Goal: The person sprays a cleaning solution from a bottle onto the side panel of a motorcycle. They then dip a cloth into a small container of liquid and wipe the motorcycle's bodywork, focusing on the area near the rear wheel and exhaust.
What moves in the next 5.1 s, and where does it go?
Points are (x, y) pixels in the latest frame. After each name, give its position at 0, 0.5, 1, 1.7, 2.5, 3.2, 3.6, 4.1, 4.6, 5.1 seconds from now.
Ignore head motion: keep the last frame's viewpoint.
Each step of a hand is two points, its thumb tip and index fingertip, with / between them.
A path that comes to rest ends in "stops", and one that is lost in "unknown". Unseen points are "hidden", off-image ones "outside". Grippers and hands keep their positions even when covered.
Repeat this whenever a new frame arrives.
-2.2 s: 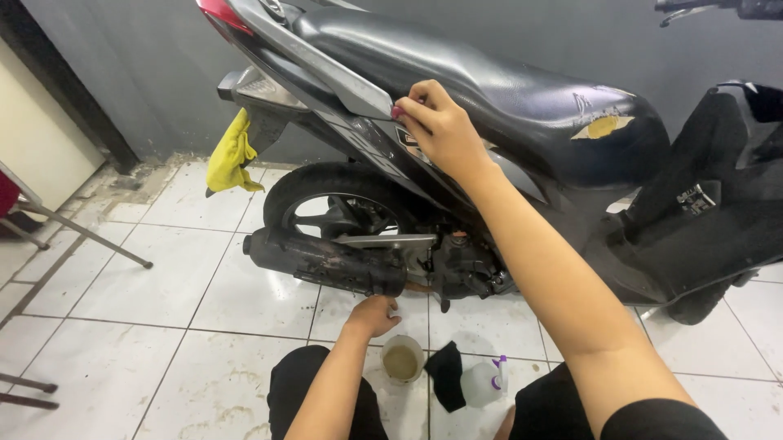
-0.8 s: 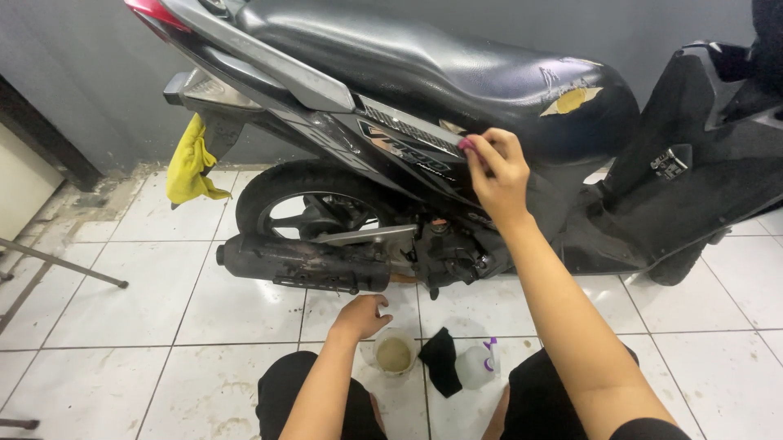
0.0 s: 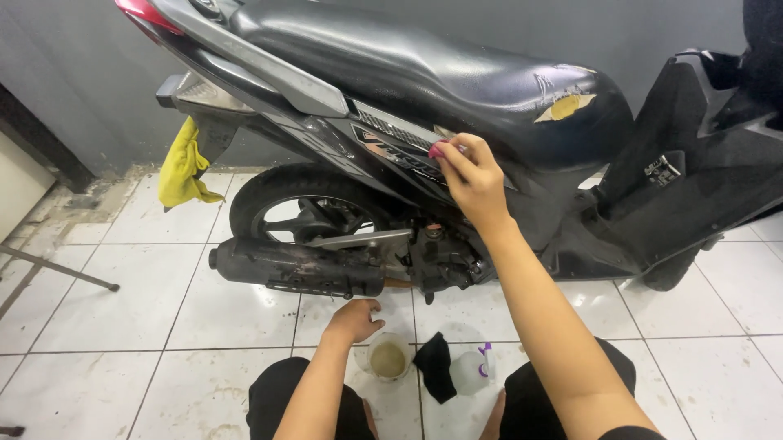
small pink cloth: (438, 152) (422, 168) (328, 168) (286, 151) (333, 172) (380, 198) (326, 165) (426, 218) (408, 200) (377, 156)
left hand: (379, 322)/(378, 311) (384, 322)/(384, 309) (380, 324)/(379, 311) (379, 332)/(377, 315) (382, 333)/(378, 314) (383, 334)/(381, 312) (365, 335)/(368, 335) (378, 339)/(374, 325) (381, 343)/(373, 322) (378, 342)/(368, 321)
right hand: (438, 149)/(435, 143) (425, 170)/(422, 163) (333, 171)/(326, 165) (288, 151)/(289, 153) (338, 169)/(337, 169) (384, 196)/(381, 197) (332, 166)/(325, 163) (432, 215)/(426, 213) (412, 198)/(410, 198) (386, 151)/(381, 160)

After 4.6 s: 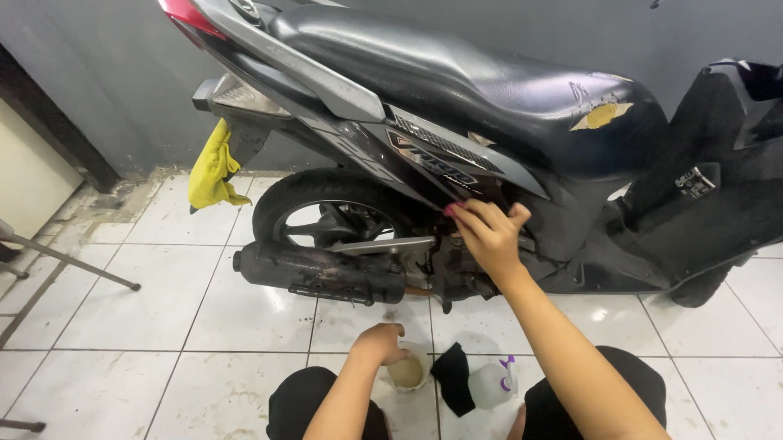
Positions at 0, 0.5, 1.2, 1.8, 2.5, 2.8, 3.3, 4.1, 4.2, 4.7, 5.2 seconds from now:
small pink cloth: (451, 210) (425, 165) (460, 172) (471, 217) (509, 223) (524, 250) (510, 237) (470, 184) (450, 163) (448, 164) (445, 131)
right hand: (455, 209)/(454, 209) (435, 160)/(430, 169) (463, 170)/(463, 172) (471, 219)/(473, 220) (508, 223)/(510, 223) (521, 247)/(524, 249) (507, 235)/(509, 234) (471, 179)/(475, 181) (449, 159)/(453, 161) (451, 160)/(450, 159) (439, 133)/(441, 133)

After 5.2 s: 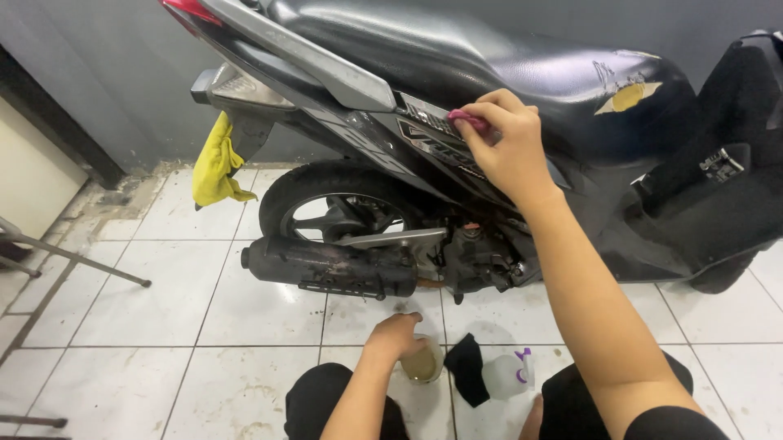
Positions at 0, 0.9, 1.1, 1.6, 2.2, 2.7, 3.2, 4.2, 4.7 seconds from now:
small pink cloth: (462, 119) (454, 111) (419, 98) (547, 159) (538, 167) (462, 120) (532, 156) (434, 102) (580, 182)
right hand: (457, 121)/(459, 122) (446, 112)/(448, 112) (415, 100)/(409, 101) (545, 158)/(544, 155) (538, 166)/(537, 161) (459, 121)/(456, 115) (532, 152)/(526, 149) (434, 102)/(428, 98) (579, 181)/(577, 174)

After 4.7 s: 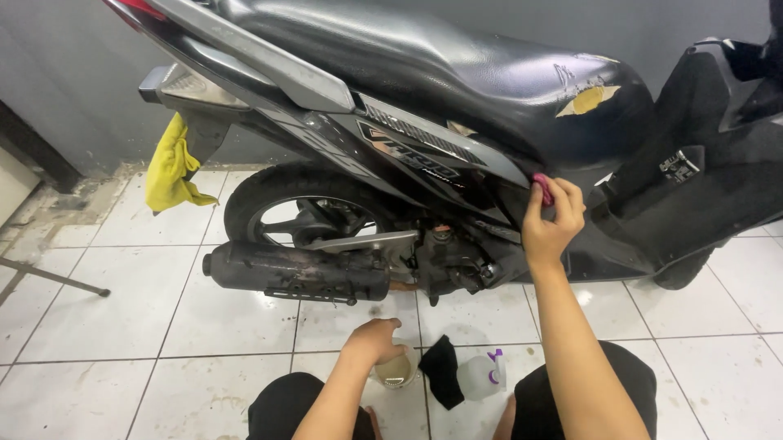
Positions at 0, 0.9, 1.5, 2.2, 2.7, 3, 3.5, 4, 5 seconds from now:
small pink cloth: (542, 185) (472, 183) (407, 203) (249, 114) (303, 133) (338, 162) (347, 154) (308, 126) (442, 220)
left hand: (406, 348)/(398, 325) (405, 352)/(398, 327) (401, 350)/(395, 327) (391, 354)/(382, 332) (400, 353)/(391, 333) (394, 356)/(385, 333) (396, 354)/(388, 332) (398, 357)/(390, 338) (397, 352)/(389, 326)
right hand: (541, 184)/(538, 177) (474, 181)/(473, 180) (410, 206)/(408, 202) (260, 112)/(252, 126) (305, 130)/(309, 134) (340, 171)/(339, 162) (338, 171)/(341, 163) (309, 140)/(307, 133) (437, 225)/(440, 221)

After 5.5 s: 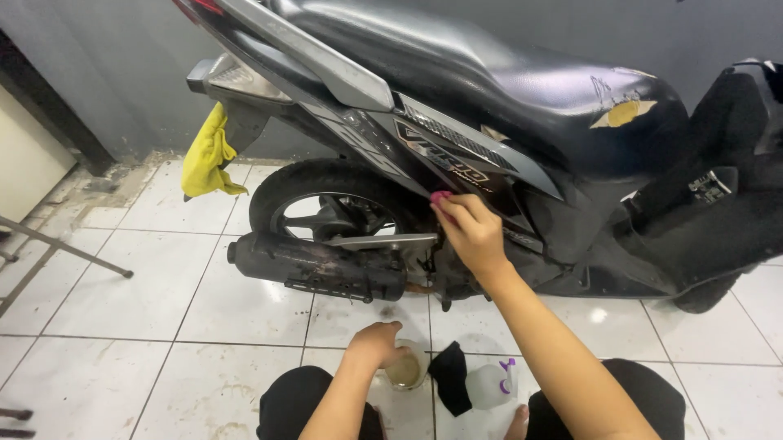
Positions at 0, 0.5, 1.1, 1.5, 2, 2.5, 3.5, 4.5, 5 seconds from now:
small pink cloth: (440, 198) (497, 220) (496, 215) (499, 207) (498, 193) (561, 195) (551, 191) (536, 163) (490, 185)
right hand: (435, 206)/(440, 201) (493, 225)/(498, 222) (491, 218)/(496, 218) (495, 210)/(500, 208) (494, 196)/(500, 190) (556, 192)/(557, 189) (549, 189)/(549, 186) (534, 159)/(531, 155) (488, 188)/(488, 183)

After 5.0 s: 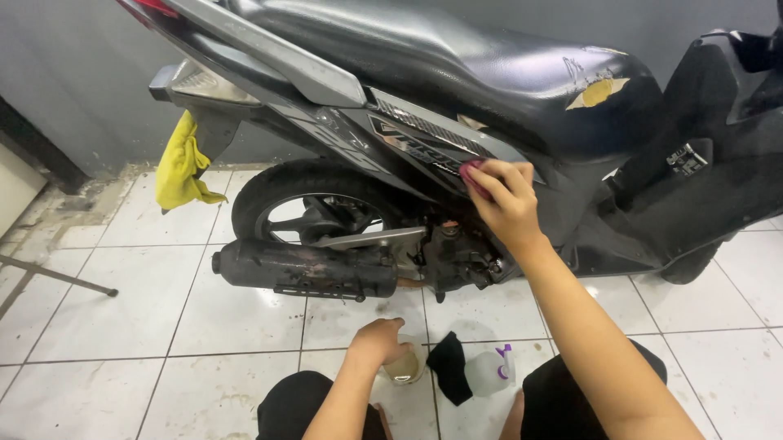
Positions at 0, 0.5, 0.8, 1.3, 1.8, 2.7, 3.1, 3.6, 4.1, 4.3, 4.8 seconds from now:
small pink cloth: (470, 172) (351, 122) (404, 157) (367, 168) (324, 150) (329, 147) (418, 207) (486, 228) (521, 227) (486, 217) (523, 233)
right hand: (468, 176)/(467, 171) (354, 127)/(347, 121) (402, 166)/(399, 160) (366, 174)/(359, 168) (320, 156)/(325, 153) (331, 157)/(326, 151) (421, 212)/(414, 207) (478, 226)/(485, 227) (515, 225)/(520, 228) (478, 217)/(486, 219) (518, 230)/(524, 235)

